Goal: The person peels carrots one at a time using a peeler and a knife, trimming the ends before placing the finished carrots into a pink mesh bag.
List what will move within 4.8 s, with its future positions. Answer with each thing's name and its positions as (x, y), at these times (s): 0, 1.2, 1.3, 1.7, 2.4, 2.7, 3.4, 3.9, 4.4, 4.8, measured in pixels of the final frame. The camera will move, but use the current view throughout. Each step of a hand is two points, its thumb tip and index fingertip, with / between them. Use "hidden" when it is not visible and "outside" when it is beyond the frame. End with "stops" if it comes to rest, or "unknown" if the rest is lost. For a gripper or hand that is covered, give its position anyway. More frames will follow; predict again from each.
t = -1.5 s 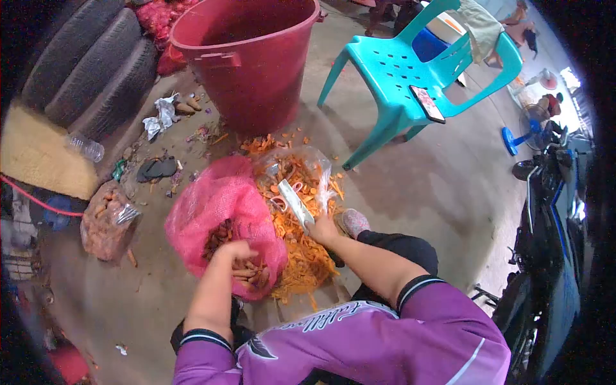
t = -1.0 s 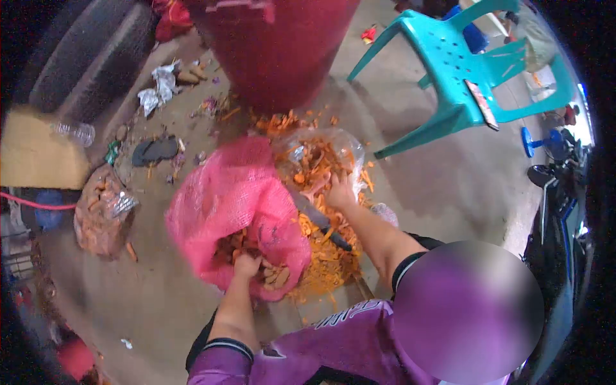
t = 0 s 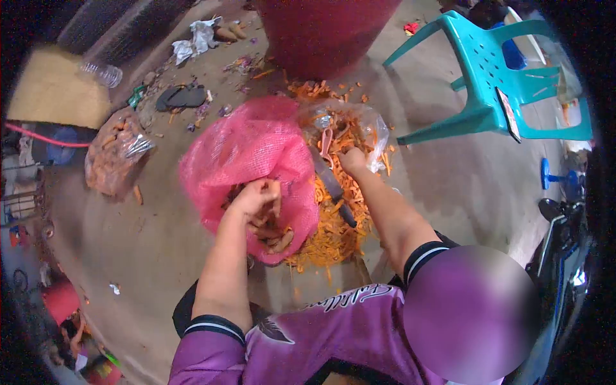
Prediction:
pink vegetable peeler: (327, 146) (250, 126) (246, 112) (244, 130) (226, 133) (223, 130) (247, 149) (261, 144) (253, 119) (245, 207)
pink mesh bag of carrots: (250, 179) (234, 180) (232, 179) (242, 176) (243, 176) (237, 178) (247, 194) (250, 192) (246, 182) (241, 183)
crumpled white paper scrap: hidden hidden hidden hidden hidden hidden (211, 195) (211, 195) (211, 195) (235, 219)
left hand: (276, 196)/(277, 188) (183, 155)/(177, 150) (184, 159)/(178, 153) (227, 171)/(225, 167) (209, 140)/(211, 139) (213, 159)/(218, 151) (221, 196)/(216, 184) (204, 180)/(212, 177) (200, 169)/(215, 174) (193, 170)/(180, 164)
right hand: (338, 154)/(342, 155) (249, 142)/(254, 138) (246, 124)/(251, 120) (251, 138)/(251, 131) (235, 132)/(232, 119) (230, 141)/(226, 132) (263, 151)/(258, 140) (255, 145)/(261, 147) (253, 137)/(264, 123) (259, 204)/(257, 198)

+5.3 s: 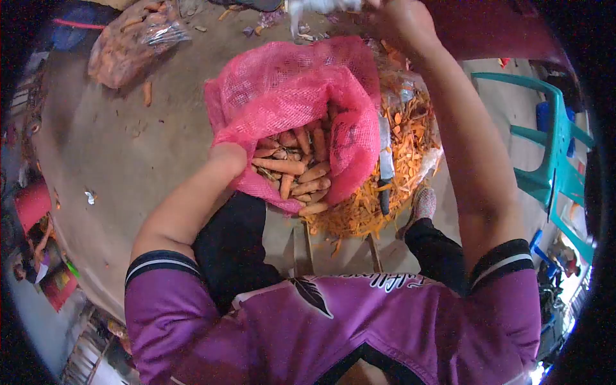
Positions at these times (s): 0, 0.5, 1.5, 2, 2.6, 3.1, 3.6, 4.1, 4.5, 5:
pink vegetable peeler: (335, 139) (349, 120) (494, 220) (512, 210) (495, 200) (491, 196) (485, 201) (499, 196) (493, 197) (490, 199)
large carrot with stem stub: hidden hidden (451, 271) (449, 216) (454, 227) (449, 236) (449, 227) (465, 218) (464, 219) (454, 208)
left hand: (241, 160)/(239, 157) (283, 156)/(280, 144) (454, 268)/(463, 260) (457, 204)/(460, 204) (467, 208)/(472, 204) (461, 216)/(462, 224) (458, 211)/(460, 218) (454, 245)/(469, 205) (464, 253)/(463, 206) (465, 222)/(458, 197)
right hand: (360, 27)/(369, 10) (342, 128)/(347, 123) (507, 217)/(494, 202) (520, 199)/(504, 196) (510, 189)/(498, 187) (498, 188)/(489, 188) (491, 194)/(484, 192) (511, 187)/(501, 180) (508, 189)/(494, 179) (501, 195)/(487, 186)

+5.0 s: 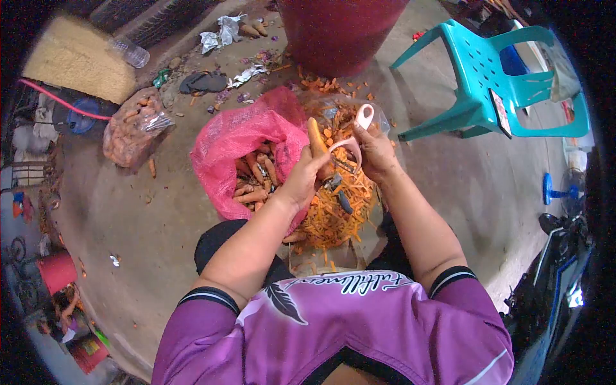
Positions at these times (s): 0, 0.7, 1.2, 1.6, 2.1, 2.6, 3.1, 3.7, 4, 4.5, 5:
pink vegetable peeler: (356, 132) (354, 131) (349, 136) (341, 147) (347, 146) (347, 148) (351, 147) (375, 129) (354, 146) (352, 149) (376, 133)
large carrot with stem stub: (319, 151) (334, 169) (331, 168) (328, 164) (329, 166) (329, 168) (336, 167) (340, 183) (330, 169) (332, 172) (340, 184)
left hand: (326, 153)/(327, 145) (324, 154)/(343, 162) (321, 156)/(340, 166) (321, 152)/(340, 158) (321, 152)/(341, 161) (323, 156)/(340, 163) (327, 158)/(344, 165) (334, 168)/(349, 175) (325, 159)/(343, 163) (328, 162)/(345, 168) (336, 167)/(352, 178)
right hand: (357, 122)/(351, 126) (351, 125)/(353, 129) (348, 126)/(349, 130) (339, 136)/(339, 140) (344, 136)/(344, 139) (345, 137)/(346, 141) (348, 134)/(349, 137) (369, 122)/(369, 126) (348, 136)/(347, 140) (349, 139)/(349, 141) (371, 123)/(371, 127)

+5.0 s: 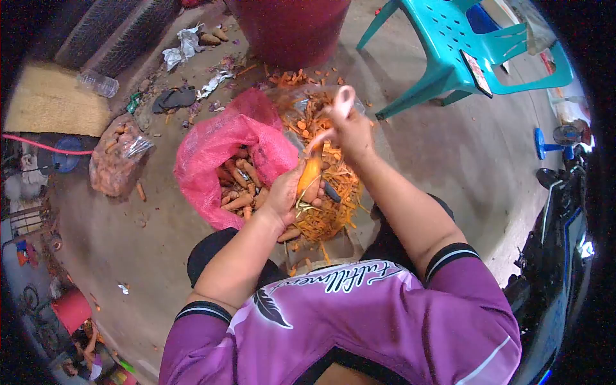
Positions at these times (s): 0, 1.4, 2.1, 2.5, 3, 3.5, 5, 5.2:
kitchen knife with black handle: (328, 189) (328, 189) (328, 189) (328, 189) (328, 189) (311, 168) (286, 137) (285, 124)
pink vegetable peeler: (335, 117) (324, 132) (346, 112) (348, 109) (331, 118) (315, 129) stops
large carrot with stem stub: (310, 177) (295, 165) (308, 176) (308, 176) (295, 178) (254, 178) (290, 189) (284, 171)
left hand: (302, 161)/(322, 168) (288, 155)/(306, 157) (299, 160)/(315, 167) (298, 160)/(317, 167) (287, 164)/(302, 169) (251, 170)/(261, 170) (298, 171)/(306, 169) (287, 149)/(297, 151)
right hand: (331, 108)/(334, 112) (315, 125)/(318, 130) (332, 108)/(336, 109) (339, 101)/(341, 106) (329, 110)/(331, 116) (315, 168)/(318, 164) (307, 172)/(322, 154) (302, 165)/(315, 143)

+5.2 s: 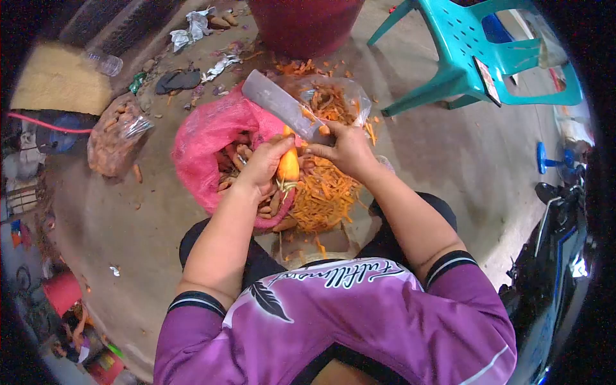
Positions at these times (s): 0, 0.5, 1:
kitchen knife with black handle: (292, 112) (269, 136) (293, 112)
left hand: (292, 137)/(303, 140) (281, 135)/(293, 134) (280, 131)/(298, 142)
right hand: (307, 154)/(322, 133) (295, 176)/(317, 153) (305, 144)/(315, 146)

